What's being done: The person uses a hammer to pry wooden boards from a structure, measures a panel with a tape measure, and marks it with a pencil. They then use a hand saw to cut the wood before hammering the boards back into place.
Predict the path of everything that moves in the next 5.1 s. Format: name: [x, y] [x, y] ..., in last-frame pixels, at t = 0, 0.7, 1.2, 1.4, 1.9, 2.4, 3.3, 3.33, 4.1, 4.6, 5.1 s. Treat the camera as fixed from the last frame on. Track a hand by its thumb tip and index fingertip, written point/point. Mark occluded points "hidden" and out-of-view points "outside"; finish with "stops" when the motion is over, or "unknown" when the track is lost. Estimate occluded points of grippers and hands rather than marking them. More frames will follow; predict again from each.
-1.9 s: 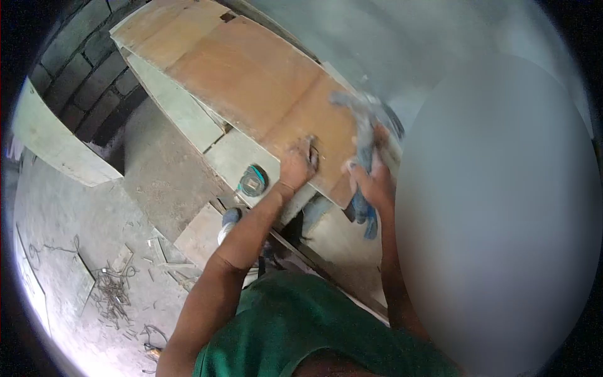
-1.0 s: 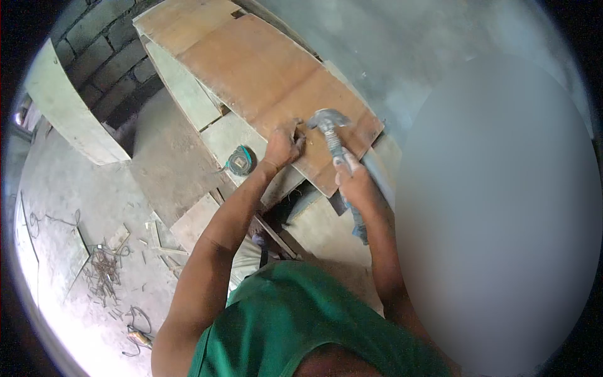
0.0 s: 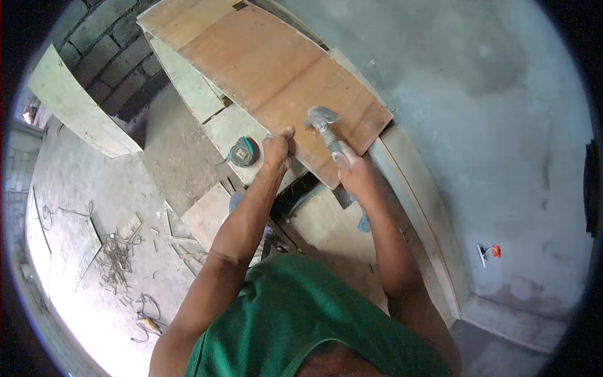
claw hammer with wrapped handle: [339, 158] [348, 153] [359, 160] [344, 155] [388, 195] [416, 225] [418, 225] [418, 224] [411, 229] [397, 220] [301, 182]
brown plywood panel: [268, 74] [267, 72] [263, 71] [264, 71] [267, 75] [267, 75] [256, 67] [252, 68] [164, 147] [144, 126] [165, 116]
teal tape measure: [243, 152] [243, 152] [243, 152] [243, 152] [246, 149] [343, 221] [333, 232] stops
left hand: [290, 123]/[288, 133] [289, 124]/[296, 124] [292, 121]/[299, 121] [291, 122]/[299, 122] [250, 154]/[242, 136] [334, 237]/[336, 225] [243, 82]/[247, 83] [230, 78]/[236, 80] [77, 119]/[87, 111] [88, 97]/[92, 96] [123, 70]/[126, 76]
right hand: [346, 151]/[350, 135] [345, 151]/[348, 139] [358, 155]/[355, 150] [344, 151]/[344, 139] [378, 188]/[381, 185] [410, 219]/[416, 219] [411, 221]/[423, 218] [411, 219]/[422, 216] [407, 220]/[407, 215] [388, 214]/[388, 212] [298, 185]/[303, 167]

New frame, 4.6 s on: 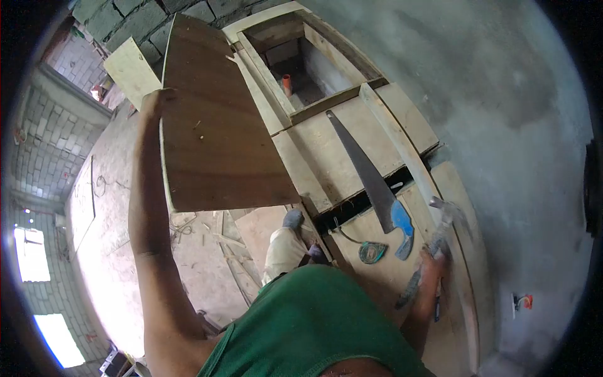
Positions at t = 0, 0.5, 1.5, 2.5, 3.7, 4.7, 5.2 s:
claw hammer with wrapped handle: [432, 250] [348, 198] [346, 186] stops
brown plywood panel: [219, 127] [239, 122] [207, 120] [244, 128] [252, 118] [245, 113] [249, 116]
left hand: [174, 92]/[176, 92] [209, 77]/[211, 83] [171, 99]/[175, 99] [215, 82]/[214, 87] [233, 84]/[229, 87] [226, 92]/[226, 97] [233, 94]/[232, 100]
right hand: [424, 243]/[425, 242] [344, 201]/[352, 186] [265, 213]/[259, 177] [289, 206]/[294, 171] [275, 172]/[278, 152] [254, 185]/[264, 156] [274, 182]/[277, 162]

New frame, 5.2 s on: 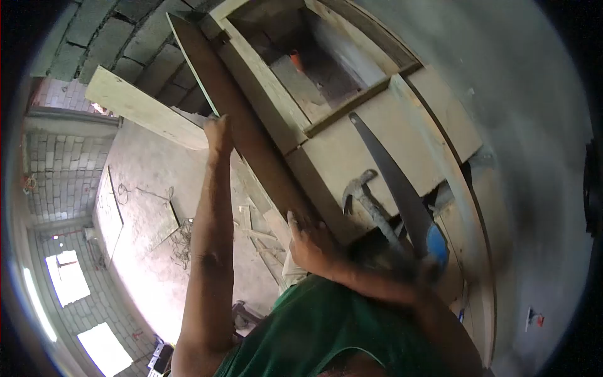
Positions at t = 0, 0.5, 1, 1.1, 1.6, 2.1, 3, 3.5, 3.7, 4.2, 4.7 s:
claw hammer with wrapped handle: [379, 219] [379, 219] [379, 219] [379, 219] [379, 219] [379, 219] [376, 211] [374, 214] [379, 213] [308, 272] [301, 250]
brown plywood panel: [252, 141] [253, 144] [257, 144] [256, 144] [257, 139] [263, 141] [275, 161] [271, 153] [270, 147] [263, 141] [262, 138]
left hand: [226, 116]/[226, 123] [231, 118]/[231, 124] [240, 121]/[240, 125] [239, 122]/[239, 125] [241, 119]/[242, 121] [246, 115]/[243, 116] [253, 116]/[249, 123] [252, 115]/[252, 118] [253, 116]/[254, 117] [252, 109]/[255, 117] [255, 115]/[256, 117]
right hand: [295, 238]/[295, 212] [301, 238]/[301, 214] [292, 235]/[291, 209] [294, 234]/[293, 209] [300, 231]/[298, 208] [301, 220]/[302, 195] [378, 209]/[382, 202] [371, 214]/[380, 197] [370, 217]/[383, 206] [304, 274]/[315, 266] [284, 240]/[298, 238]

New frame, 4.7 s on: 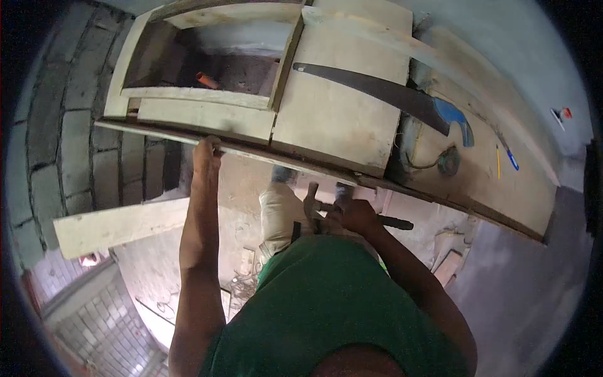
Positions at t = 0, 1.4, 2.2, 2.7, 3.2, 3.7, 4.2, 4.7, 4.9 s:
claw hammer with wrapped handle: [351, 213] [293, 217] [272, 213] [275, 240] [283, 251] [378, 151] [367, 169] stops
brown plywood panel: [236, 149] [287, 163] [280, 163] [285, 160] [290, 154] [302, 167] [304, 169] [290, 157] [292, 157]
left hand: [213, 135]/[215, 136] [265, 159]/[289, 140] [263, 156]/[284, 148] [260, 152]/[285, 138] [264, 162]/[308, 146] [278, 161]/[298, 154] [287, 164]/[304, 154] [294, 156]/[317, 152] [294, 158]/[315, 155]
right hand: [329, 216]/[338, 205] [288, 192]/[298, 195] [314, 196]/[302, 191] [314, 223]/[302, 216] [315, 241]/[308, 238] [363, 134]/[376, 138] [478, 180]/[480, 186] [487, 173]/[494, 168] [488, 173]/[496, 168]

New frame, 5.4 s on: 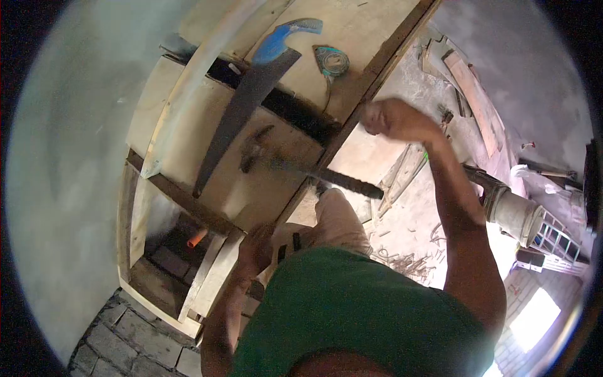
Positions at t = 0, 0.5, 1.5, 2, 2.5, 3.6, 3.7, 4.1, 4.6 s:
claw hammer with wrapped handle: [307, 171] [297, 171] [344, 287] [325, 278] [295, 281] [308, 281] [307, 276] [329, 278] [335, 278]
brown plywood panel: [279, 222] [274, 230] [261, 251] [267, 246] stops
left hand: [270, 240]/[270, 221] [265, 248]/[265, 234] [271, 242]/[268, 220] [271, 266]/[261, 247] [271, 292]/[277, 289] [264, 252]/[260, 241] [266, 251]/[262, 239] [266, 252]/[258, 237] [307, 260]/[311, 239]
right hand: [364, 122]/[370, 121] [328, 230]/[342, 224] [328, 307]/[330, 308] [307, 300]/[308, 298] [275, 303]/[275, 301] [302, 296]/[311, 286] [304, 294]/[313, 283] [320, 301]/[330, 287] [331, 299]/[332, 291]

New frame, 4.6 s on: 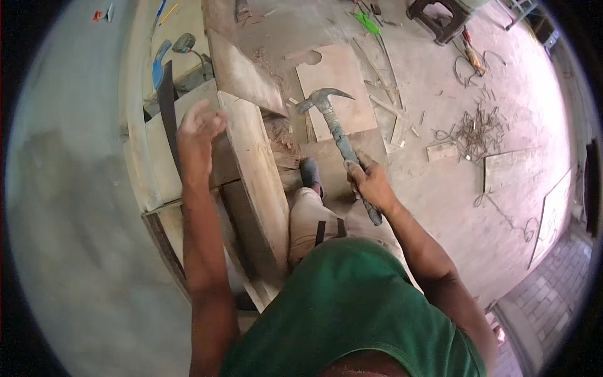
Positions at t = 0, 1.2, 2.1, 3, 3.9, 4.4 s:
claw hammer with wrapped handle: [343, 146] [280, 137] [297, 140] [323, 66] [160, 125] [177, 192]
left hand: [214, 114]/[211, 102] [219, 84]/[220, 77] [199, 108]/[193, 100] [242, 277]/[242, 266] [324, 301]/[322, 299] [319, 308]/[318, 306]
right hand: [349, 163]/[347, 157] [276, 133]/[278, 141] [294, 140]/[291, 143] [277, 64]/[272, 72] [161, 129]/[170, 128] [179, 196]/[190, 191]

